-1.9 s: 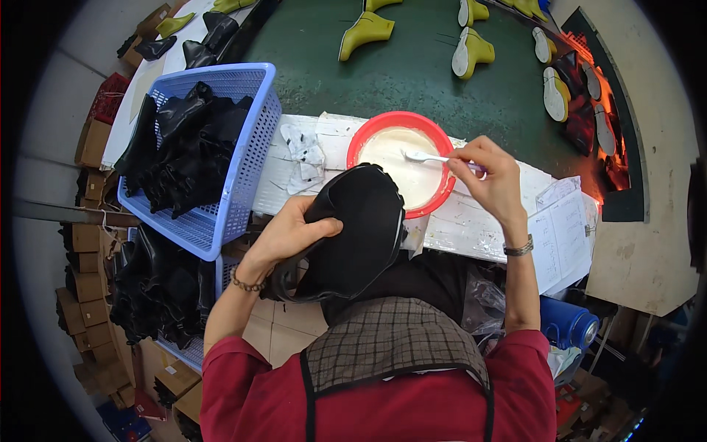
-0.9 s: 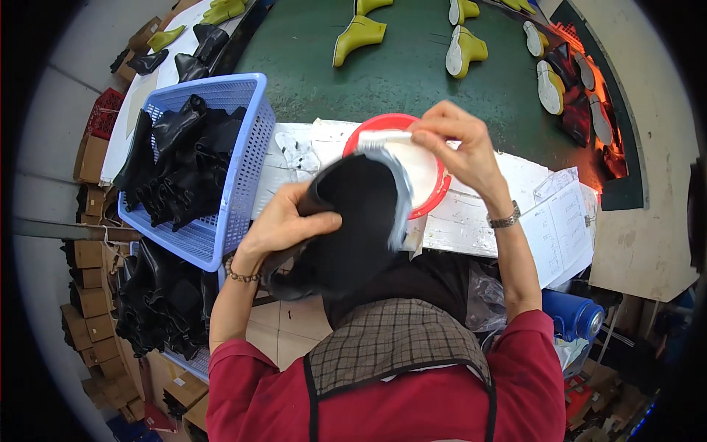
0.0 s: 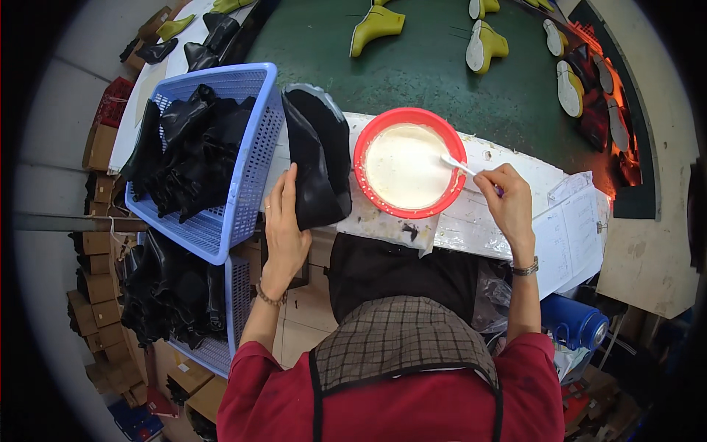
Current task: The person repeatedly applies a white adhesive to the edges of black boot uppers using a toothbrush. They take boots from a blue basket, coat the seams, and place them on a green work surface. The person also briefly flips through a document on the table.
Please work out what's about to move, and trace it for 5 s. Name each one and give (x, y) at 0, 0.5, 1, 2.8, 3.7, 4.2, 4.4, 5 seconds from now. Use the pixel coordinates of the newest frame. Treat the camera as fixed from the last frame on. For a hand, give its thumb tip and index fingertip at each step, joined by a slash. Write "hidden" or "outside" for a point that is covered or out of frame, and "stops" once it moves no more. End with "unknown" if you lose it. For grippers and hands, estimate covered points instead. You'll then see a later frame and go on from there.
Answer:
white and purple toothbrush: (470, 172) (460, 140) (435, 184) (451, 158) (437, 162) (433, 152) (431, 151) (536, 136)
black leather boot upper: (317, 158) (378, 165) (350, 106) (322, 203) (343, 206) (386, 217) (395, 212) (409, 147)
left hand: (296, 222)/(295, 166) (348, 234)/(337, 185) (341, 166)/(307, 119) (265, 200)/(261, 194) (276, 213)/(269, 182) (314, 238)/(330, 192) (320, 243)/(343, 213) (355, 196)/(372, 158)
right hand: (479, 180)/(481, 176) (467, 147)/(469, 139) (446, 191)/(451, 175) (465, 167)/(466, 160) (459, 165)/(460, 151) (449, 153)/(446, 138) (449, 150)/(447, 140) (535, 133)/(531, 129)

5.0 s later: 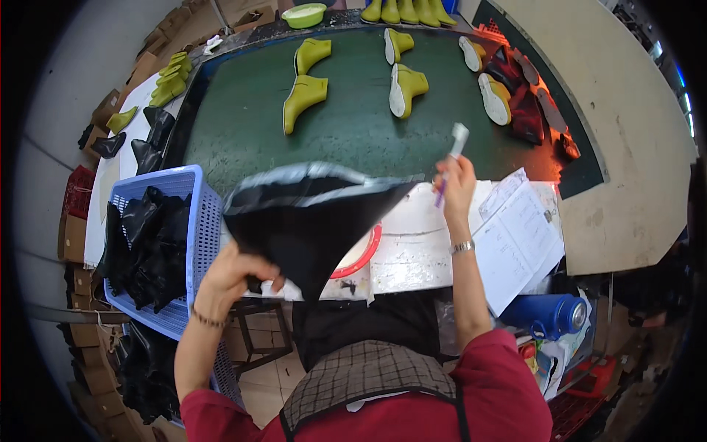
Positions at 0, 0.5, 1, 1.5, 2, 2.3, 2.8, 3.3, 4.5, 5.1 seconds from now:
white and purple toothbrush: (451, 161) (484, 181) (481, 176) (411, 178) (354, 159) (278, 210) (328, 235) (365, 222) (368, 229) (383, 223)
black leather boot upper: (309, 221) (454, 99) (461, 101) stops
black leather boot upper: hidden hidden hidden hidden hidden (266, 294) (320, 341) (283, 299) (247, 242) (247, 232)
left hand: (276, 272)/(286, 236) (446, 120)/(444, 90) (159, 151)/(142, 135) (116, 202)/(108, 212) (98, 248)/(90, 225) (215, 325)/(216, 303) (303, 353)/(317, 311) (286, 278)/(284, 267) (252, 240)/(210, 209) (246, 284)/(229, 240)
right hand: (448, 159)/(445, 156) (480, 177)/(475, 176) (480, 178)/(470, 177) (410, 188)/(406, 189) (346, 180)/(349, 169) (279, 265)/(270, 258) (334, 258)/(335, 242) (377, 224)/(378, 217) (374, 226)/(381, 223) (394, 227)/(396, 221)

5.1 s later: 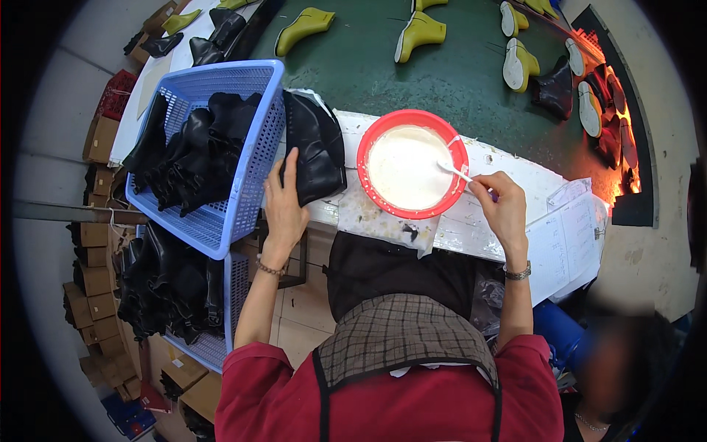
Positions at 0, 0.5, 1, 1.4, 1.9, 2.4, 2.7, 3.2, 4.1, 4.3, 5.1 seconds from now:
white and purple toothbrush: (464, 177) (431, 167) (450, 146) (432, 184) (456, 141) (452, 171) (446, 152) (437, 155) (527, 137) (535, 136) (553, 149)
black leather boot upper: (314, 147) (352, 146) (365, 123) (363, 94) (325, 176) (325, 185) (339, 190) (385, 209) (402, 129) (439, 68) (556, 59)
left hand: (295, 203)/(293, 150) (312, 222)/(309, 161) (324, 197)/(315, 136) (338, 154)/(319, 110) (277, 199)/(280, 186) (281, 207)/(278, 195) (291, 214)/(284, 195) (330, 232)/(338, 216) (343, 186)/(360, 171) (399, 119)/(406, 120) (522, 68)/(521, 42)
right hand: (474, 185)/(476, 180) (443, 172)/(445, 163) (456, 157)/(457, 139) (445, 190)/(444, 177) (465, 153)/(466, 146) (462, 177)/(463, 164) (459, 157)/(458, 142) (455, 157)/(454, 143) (507, 135)/(505, 126) (533, 139)/(532, 135) (549, 152)/(544, 147)

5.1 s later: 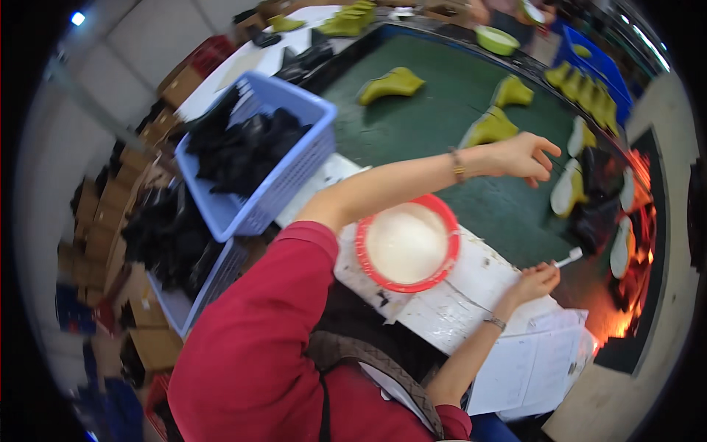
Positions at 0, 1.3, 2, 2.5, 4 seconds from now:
white and purple toothbrush: (559, 264) (430, 273) (458, 265) (422, 253) (413, 252)
black leather boot upper: hidden (320, 346) (319, 315) (324, 285) (345, 173)
left hand: (543, 174)/(554, 146) (312, 343)/(352, 327) (330, 337)/(355, 276) (345, 266)/(353, 256) (339, 222)/(314, 157)
right hand: (554, 266)/(552, 260) (439, 274)/(443, 271) (463, 277)/(467, 273) (432, 263)/(436, 249) (394, 251)/(413, 223)

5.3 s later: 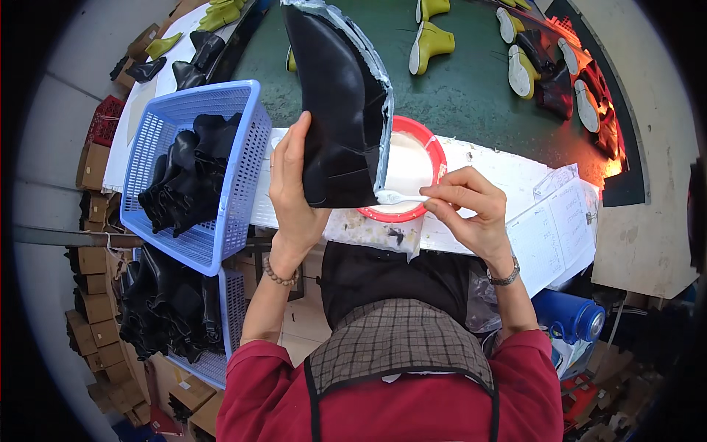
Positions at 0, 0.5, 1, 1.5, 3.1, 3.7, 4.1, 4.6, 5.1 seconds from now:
white and purple toothbrush: (418, 198) (425, 170) (425, 154) (411, 133) (442, 139) (449, 135) (491, 146) (414, 170) (537, 128)
black leather boot upper: (342, 110) (300, 174) (294, 188) (333, 198) (333, 165) (344, 161) (346, 79) (378, 28) (483, 56)
left hand: (341, 167)/(304, 117) (274, 225)/(274, 205) (258, 209)/(261, 183) (279, 238)/(292, 204) (310, 241)/(335, 200) (335, 231)/(340, 208) (327, 104)/(370, 94) (356, 47)/(371, 51) (456, 75)/(461, 77)
right hand: (429, 204)/(428, 191) (437, 168)/(441, 167) (428, 159)/(431, 149) (426, 136)/(426, 127) (411, 141)/(412, 153) (416, 136)/(419, 106) (483, 154)/(486, 146) (424, 181)/(436, 183) (519, 111)/(521, 108)

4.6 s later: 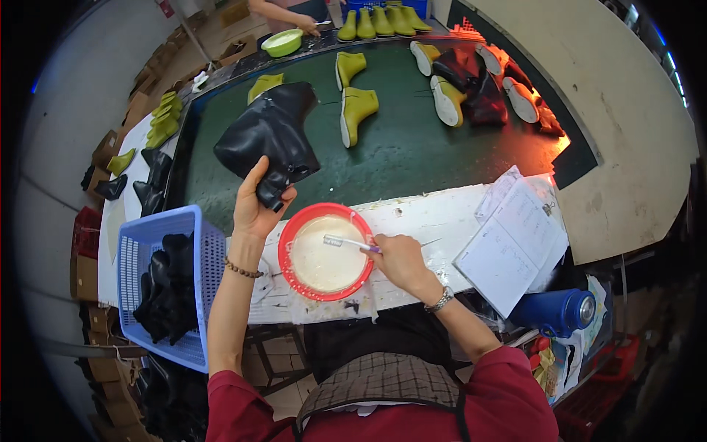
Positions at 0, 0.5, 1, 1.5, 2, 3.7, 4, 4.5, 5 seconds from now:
white and purple toothbrush: (353, 244) (460, 157) (455, 146) (446, 163) (415, 153) (417, 189) (374, 176) (290, 194) (264, 201)
black leather boot upper: (271, 138) (374, 120) (380, 153) (380, 75) (395, 82) stops
black leather boot upper: hidden hidden hidden hidden hidden hidden (224, 290) (244, 305) (257, 323)
left hand: (262, 159)/(276, 156) (357, 148)/(364, 146) (367, 185)/(368, 165) (385, 85)/(382, 83) (296, 126)/(300, 99) unknown
right hand: (364, 251)/(378, 249) (434, 150)/(439, 144) (430, 139)/(446, 126) (422, 170)/(437, 153) (404, 164)/(409, 157) (411, 208)/(415, 210) (354, 192)/(360, 207) (265, 222)/(265, 196) (256, 261)/(234, 201)

